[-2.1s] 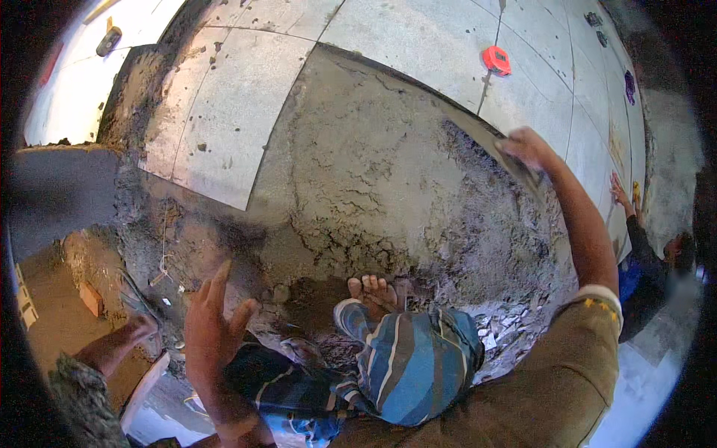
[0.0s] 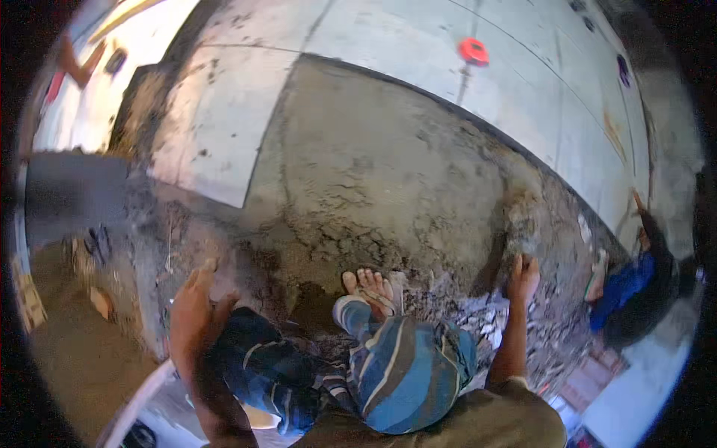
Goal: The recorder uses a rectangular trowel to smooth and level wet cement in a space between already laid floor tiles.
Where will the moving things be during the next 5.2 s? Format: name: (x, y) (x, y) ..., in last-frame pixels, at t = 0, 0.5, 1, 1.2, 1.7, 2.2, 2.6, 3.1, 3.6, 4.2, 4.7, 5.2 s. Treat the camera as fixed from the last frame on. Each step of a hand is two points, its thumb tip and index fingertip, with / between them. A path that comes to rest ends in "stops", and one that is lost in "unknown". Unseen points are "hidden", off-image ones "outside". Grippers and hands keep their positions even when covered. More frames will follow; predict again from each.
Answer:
rectangular cement trowel: (522, 230) (427, 131) (364, 83) (370, 108) (349, 96) (327, 213) (328, 217) (310, 213) (193, 184) (235, 207) (228, 205) (318, 258)
left hand: (231, 295)/(212, 256) (245, 307)/(222, 271) (249, 307)/(225, 272) (249, 311)/(223, 277) (248, 321)/(222, 289) (250, 307)/(225, 273) (247, 342)/(214, 308) (260, 416)/(219, 374) (277, 383)/(248, 350) (274, 418)/(236, 385) (275, 431)/(242, 401) (274, 426)/(246, 391)
right hand: (519, 254)/(523, 254) (434, 151)/(447, 142) (364, 93)/(376, 87) (376, 110)/(383, 103) (352, 102)/(361, 97) (330, 212)/(338, 198) (328, 217)/(336, 204) (326, 231)/(324, 207) (206, 211)/(206, 191) (247, 224)/(243, 206) (246, 219)/(248, 206) (324, 268)/(343, 255)

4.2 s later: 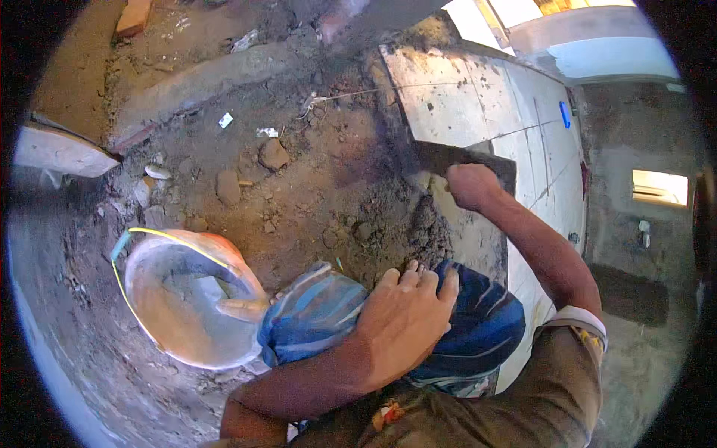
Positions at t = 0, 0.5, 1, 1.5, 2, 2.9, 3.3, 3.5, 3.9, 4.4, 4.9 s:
rectangular cement trowel: (464, 168) (445, 155) (427, 237) (393, 184) (441, 253) (463, 264) (406, 172) (392, 158) (372, 129) (378, 140) (372, 123)
left hand: (447, 325)/(453, 269) (448, 340)/(460, 286) (442, 335)/(449, 281) (448, 321)/(447, 269) (440, 317)/(441, 266) (446, 335)/(445, 281) (452, 339)/(463, 285) (463, 351)/(470, 293) (467, 353)/(464, 300) (473, 373)/(472, 321) (461, 383)/(468, 329)
right hand: (459, 182)/(464, 172) (448, 175)/(455, 172) (434, 246)/(440, 249) (399, 171)/(402, 180) (452, 250)/(440, 256) (463, 267)/(463, 262) (411, 171)/(414, 174) (398, 151)/(404, 158) (381, 117)/(387, 124) (386, 126)/(393, 135) (378, 111)/(386, 117)

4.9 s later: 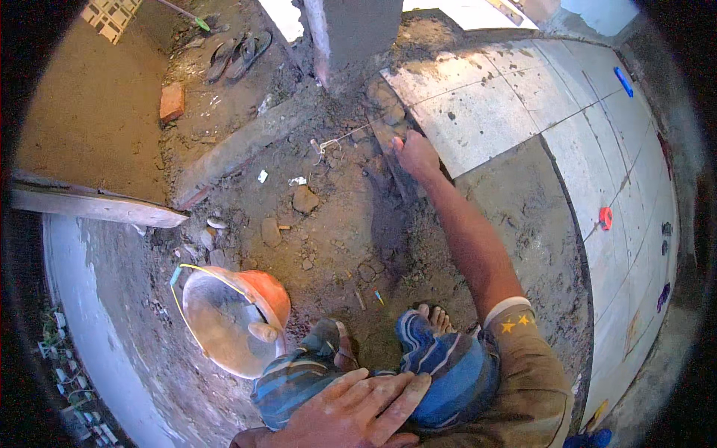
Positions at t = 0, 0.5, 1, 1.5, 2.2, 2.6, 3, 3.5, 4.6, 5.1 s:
rectangular cement trowel: (395, 153) (396, 160) (436, 218) (503, 295) (420, 76) (369, 59) (411, 61) (403, 73) (399, 154) (387, 146)
left hand: (413, 438)/(426, 376) (412, 440)/(429, 376) (404, 442)/(430, 383) (405, 433)/(435, 370) (400, 412)/(427, 369) (389, 371)/(407, 323) (359, 412)/(390, 367) (366, 393)/(392, 353) (405, 408)/(413, 336) unknown
right hand: (395, 141)/(409, 144) (396, 145)/(410, 149) (439, 214)/(449, 214) (510, 299)/(508, 296) (410, 91)/(413, 87) (370, 72)/(372, 67) (392, 72)/(395, 68) (403, 86)/(406, 80) (401, 145)/(415, 145) (385, 127)/(399, 126)

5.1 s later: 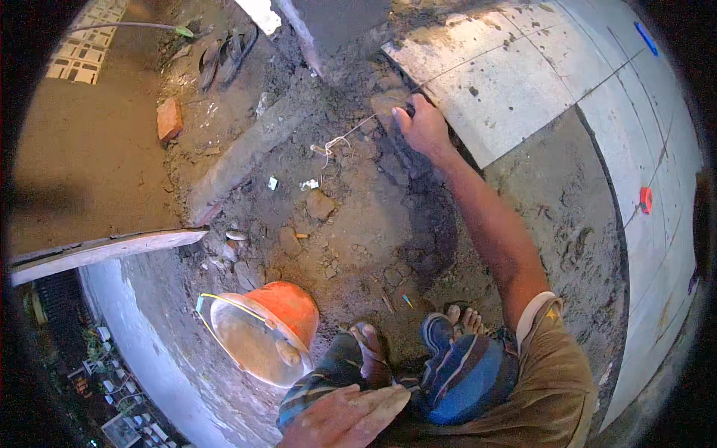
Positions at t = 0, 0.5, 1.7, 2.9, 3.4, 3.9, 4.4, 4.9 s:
rectangular cement trowel: (403, 132) (430, 177) (408, 126) (399, 114) (419, 153) (385, 134) (404, 112) (409, 141)
right hand: (398, 111)/(414, 108) (429, 162)/(445, 153) (405, 113)/(423, 111) (399, 105)/(417, 102) (417, 146)/(432, 138) (382, 124)/(400, 120) (405, 104)/(421, 103) (407, 138)/(424, 137)

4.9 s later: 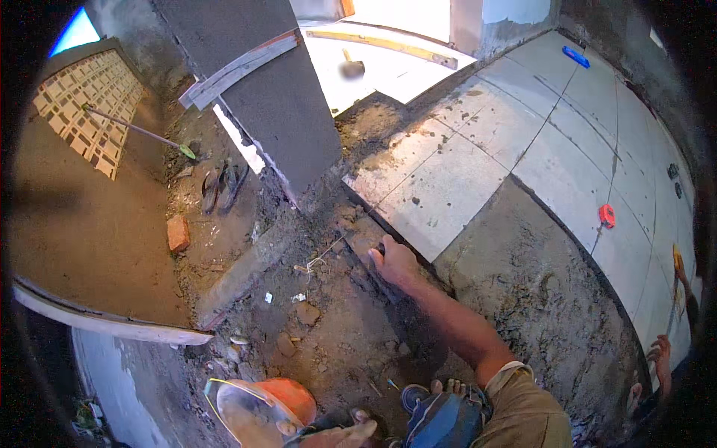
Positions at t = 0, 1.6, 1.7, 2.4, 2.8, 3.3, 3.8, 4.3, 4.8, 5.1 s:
rectangular cement trowel: (375, 253) (399, 326) (409, 329) (391, 304) (474, 364) (558, 298) (533, 350) (556, 284) (546, 298) (545, 269)
left hand: outside/(370, 419) (388, 447)/(378, 398) outside/(379, 399) outside/(377, 406) outside/(379, 405) (378, 447)/(381, 404) (375, 423)/(375, 383) (381, 396)/(377, 353) (376, 384)/(371, 346) (368, 388)/(361, 351)
right hand: (373, 251)/(387, 247) (405, 331)/(408, 327) (417, 335)/(419, 331) (403, 302)/(400, 318) (487, 369)/(479, 374) (559, 302)/(564, 296) (540, 355)/(548, 348) (555, 289)/(563, 288) (559, 295)/(565, 293) (552, 269)/(557, 267)

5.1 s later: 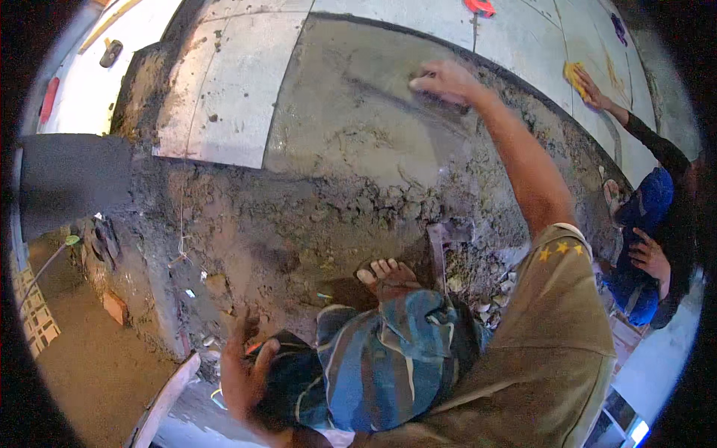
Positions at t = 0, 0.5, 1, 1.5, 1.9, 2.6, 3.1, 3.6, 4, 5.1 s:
rectangular cement trowel: (409, 92) (409, 197) (368, 113) (381, 168) (346, 160) (426, 135) (403, 112) (359, 152) (403, 145) (503, 153)
left hand: (274, 347)/(246, 315) (294, 337)/(261, 301) (299, 349)/(265, 314) (302, 359)/(269, 328) (297, 361)/(264, 326) (290, 323)/(262, 288) (257, 316)/(236, 272) (291, 297)/(276, 243) (265, 276)/(252, 237) (257, 290)/(242, 243)
right hand: (417, 88)/(427, 82) (417, 197)/(424, 183) (374, 113)/(384, 101) (389, 177)/(396, 160) (352, 119)/(353, 133) (436, 119)/(428, 127) (411, 92)/(406, 103) (376, 132)/(378, 142) (421, 118)/(419, 131) (504, 144)/(507, 148)

